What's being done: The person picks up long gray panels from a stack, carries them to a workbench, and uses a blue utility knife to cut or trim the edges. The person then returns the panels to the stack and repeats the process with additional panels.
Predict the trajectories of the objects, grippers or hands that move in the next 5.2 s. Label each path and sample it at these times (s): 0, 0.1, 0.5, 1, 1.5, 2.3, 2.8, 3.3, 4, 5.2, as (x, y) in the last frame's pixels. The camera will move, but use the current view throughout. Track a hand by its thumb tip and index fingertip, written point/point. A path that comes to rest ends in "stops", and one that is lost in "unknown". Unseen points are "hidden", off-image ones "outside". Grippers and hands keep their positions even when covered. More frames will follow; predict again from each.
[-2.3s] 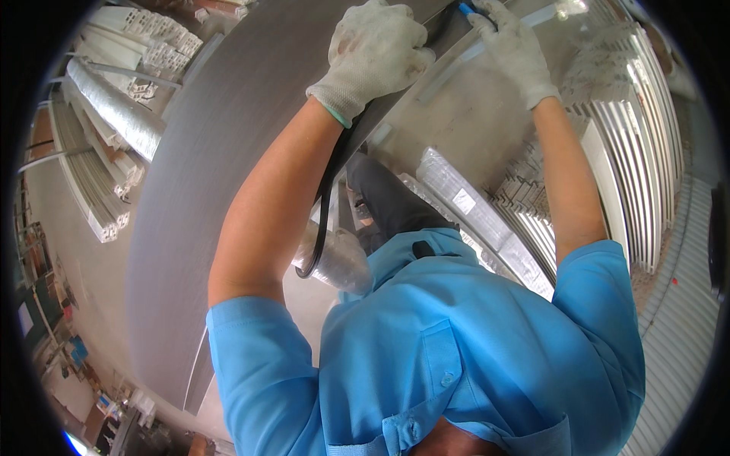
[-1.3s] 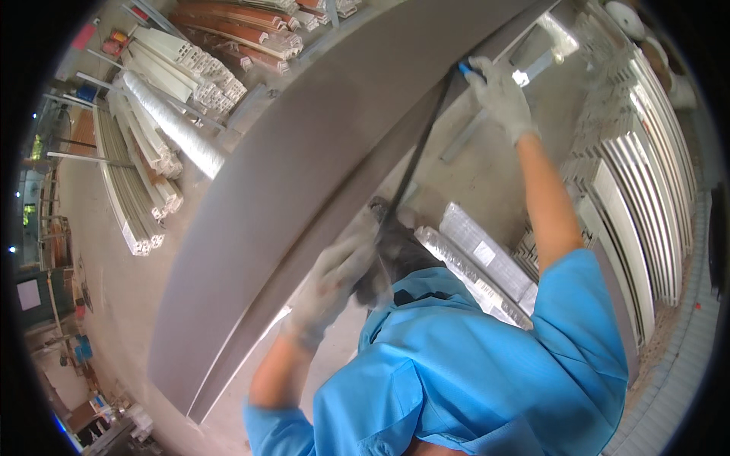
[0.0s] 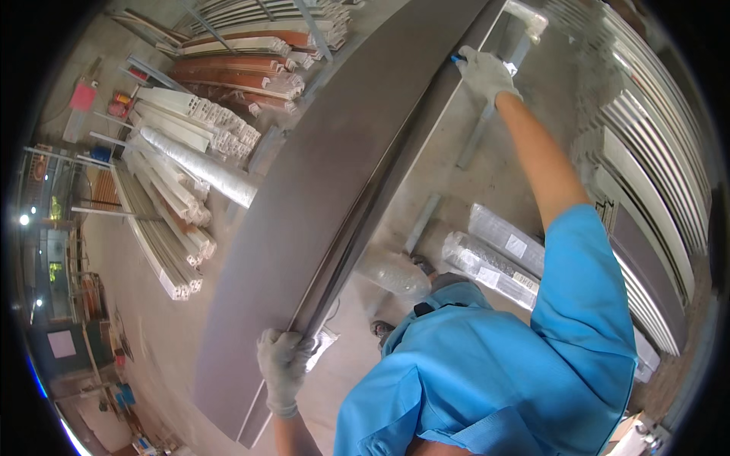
blue utility knife: (460, 60) (460, 61) (433, 111) (339, 268) (339, 271) (376, 221) (385, 213) (385, 207) (390, 205) (358, 246)
black rubber seal strip: (371, 205) (368, 207) (349, 241) (320, 304) (312, 344) (270, 400) (278, 416) (258, 410) (262, 402) (287, 364)
left hand: (310, 343)/(301, 345) (310, 343)/(301, 343) (317, 342)/(306, 343) (327, 334)/(319, 329) (297, 404)/(307, 401) (256, 443)/(252, 440) (262, 454)/(265, 450) (247, 439)/(244, 438) (248, 435)/(246, 430) (245, 435)/(242, 432)
right hand: (459, 61)/(462, 54) (458, 61)/(462, 54) (431, 111)/(437, 101) (344, 279)/(350, 257) (339, 276)/(338, 253) (366, 226)/(375, 200) (375, 220)/(386, 194) (378, 216)/(389, 194) (381, 213)/(394, 189) (350, 254)/(363, 228)

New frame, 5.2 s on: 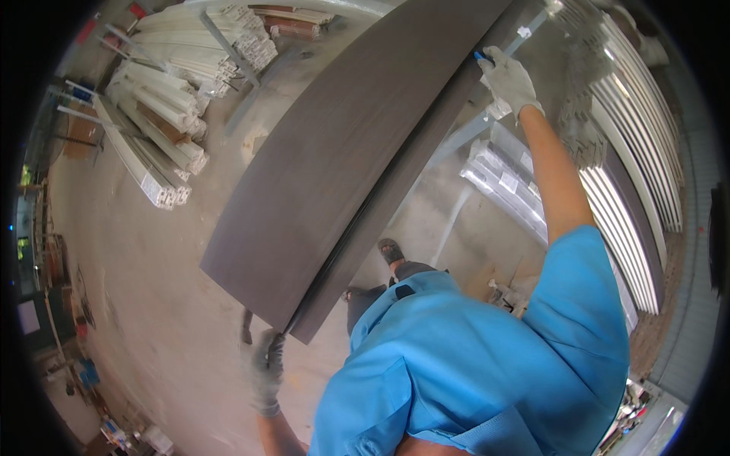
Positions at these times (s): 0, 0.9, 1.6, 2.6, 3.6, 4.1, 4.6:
blue utility knife: (482, 58) (368, 235) (315, 316) hidden (291, 346) (307, 355) (343, 347)
black rubber seal strip: (382, 182) (258, 351) (259, 365) (268, 362) (282, 345) (249, 399) (249, 399)
left hand: (281, 338)/(277, 331) (301, 330)/(298, 322) (295, 327)/(296, 318) (282, 314)/(283, 305) (288, 305)/(288, 297) (298, 371)/(305, 358) (285, 323)/(287, 295)
right hand: (481, 58)/(485, 49) (371, 246)/(381, 220) (327, 333)/(326, 308) (305, 344)/(305, 325) (297, 352)/(298, 327) (310, 367)/(317, 338) (349, 376)/(349, 351)

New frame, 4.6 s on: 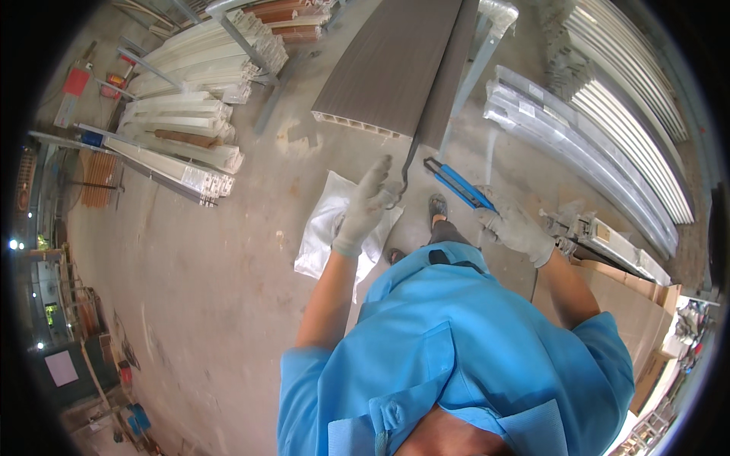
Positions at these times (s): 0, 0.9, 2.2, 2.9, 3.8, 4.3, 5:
blue utility knife: (461, 187) (423, 206) (459, 235) (390, 128) (385, 162) (384, 111) (499, 114)
black rubber seal strip: (427, 100) (414, 142) (444, 55) stops
black rubber strip offcut: hidden hidden (329, 264) (415, 171) (384, 182) (369, 226) (348, 236)
left hand: (393, 185)/(389, 163) (383, 208)/(392, 220) (365, 236)/(362, 231) (405, 177)/(404, 156) (380, 177)/(376, 163) (340, 216)/(333, 206) (326, 215)/(331, 209)
right hand: (476, 217)/(466, 197) (440, 224)/(441, 205) (462, 234)/(466, 219) (412, 133)/(385, 121) (414, 147)/(389, 148) (412, 117)/(389, 103) (501, 122)/(496, 126)

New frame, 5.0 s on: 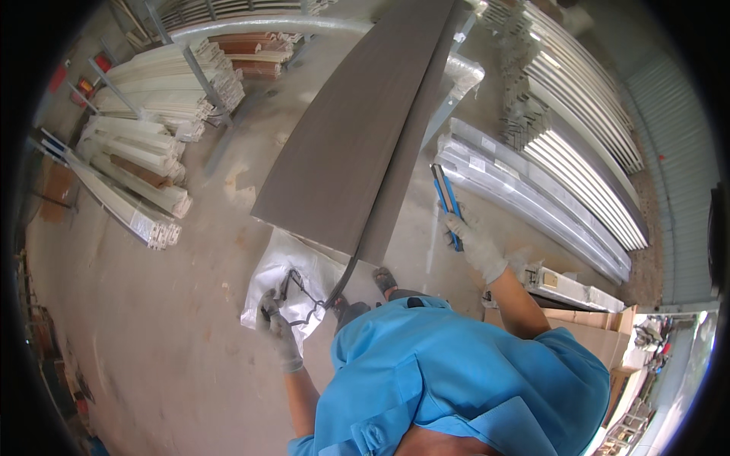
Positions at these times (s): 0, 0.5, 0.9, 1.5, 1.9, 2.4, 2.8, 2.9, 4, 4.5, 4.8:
blue utility knife: (448, 203) (459, 234) (398, 208) (409, 232) (422, 267) (631, 223) (632, 217) (642, 218) (581, 164) (542, 222) (551, 210)
black rubber strip offcut: (291, 321) (274, 307) (249, 278) (256, 289) (342, 333) (449, 294) (551, 210) (567, 207) (471, 31) (465, 87) (501, 56)
left hand: (269, 302)/(274, 293) (281, 288)/(287, 279) (237, 225)/(242, 214) (279, 265)/(284, 245) (378, 327)/(381, 302) (431, 304)/(433, 290) (499, 232)/(499, 222) (506, 223)/(507, 212) (460, 56)/(457, 54) (419, 75)/(415, 75) (473, 70)/(471, 67)
right hand: (449, 214)/(443, 215) (446, 243)/(445, 240) (390, 225)/(400, 202) (382, 266)/(385, 247) (385, 292)/(387, 284) (632, 214)/(619, 223) (646, 206)/(637, 206) (653, 203)/(645, 203) (581, 140)/(576, 146) (555, 198)/(551, 201) (560, 193)/(557, 194)

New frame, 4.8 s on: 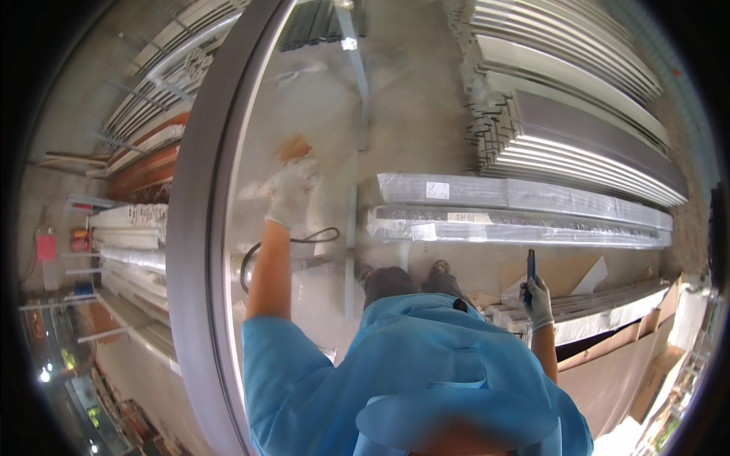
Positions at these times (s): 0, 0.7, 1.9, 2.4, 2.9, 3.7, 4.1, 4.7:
long gray panel: (203, 205) (203, 205) (203, 205) (203, 205) (203, 205) (224, 96) (216, 106) (265, 76)
blue utility knife: (530, 277) (490, 194) (491, 51) (498, 55) (492, 50) stops
black rubber seal strip: (214, 205) (214, 205) (214, 205) (214, 205) (214, 205) (236, 110) (237, 107) (299, 76)
left hand: (320, 175)/(319, 166) (240, 149)/(229, 130) (252, 82)/(229, 63) (244, 102)/(220, 80) (261, 87)/(238, 67) (260, 151)/(271, 165) (232, 156)/(237, 165) (304, 113)/(303, 129)
right hand: (529, 278)/(527, 276) (491, 199)/(490, 200) (490, 62)/(499, 61) (482, 61)/(484, 68) outside (229, 59)/(223, 64) (221, 63)/(227, 64) (221, 40)/(221, 45)

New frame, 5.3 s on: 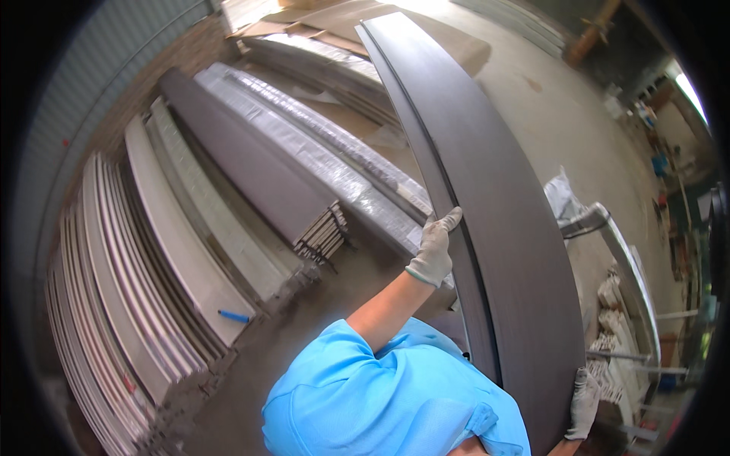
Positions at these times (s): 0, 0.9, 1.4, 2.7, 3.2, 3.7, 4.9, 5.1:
long gray panel: (513, 251) (370, 209) (303, 196) (310, 210) (318, 217) (316, 220) (291, 200) (281, 189)
black rubber seal strip: (477, 262) (338, 223) (284, 222) (290, 223) (297, 231) (298, 235) (265, 211) (252, 197)
left hand: (458, 209)/(463, 209) (301, 200)/(313, 209) (256, 203)/(269, 213) (293, 234)/(295, 252) (292, 234)/(295, 253) (270, 210)/(270, 225) (266, 214)/(269, 231) (249, 197)/(250, 211)
right hand: (583, 369)/(576, 382) (481, 251)/(489, 264) (391, 239)/(402, 248) (397, 247)/(405, 254) (406, 253)/(417, 264) (405, 220)/(411, 220) (410, 283)/(407, 297) (384, 262)/(382, 275)

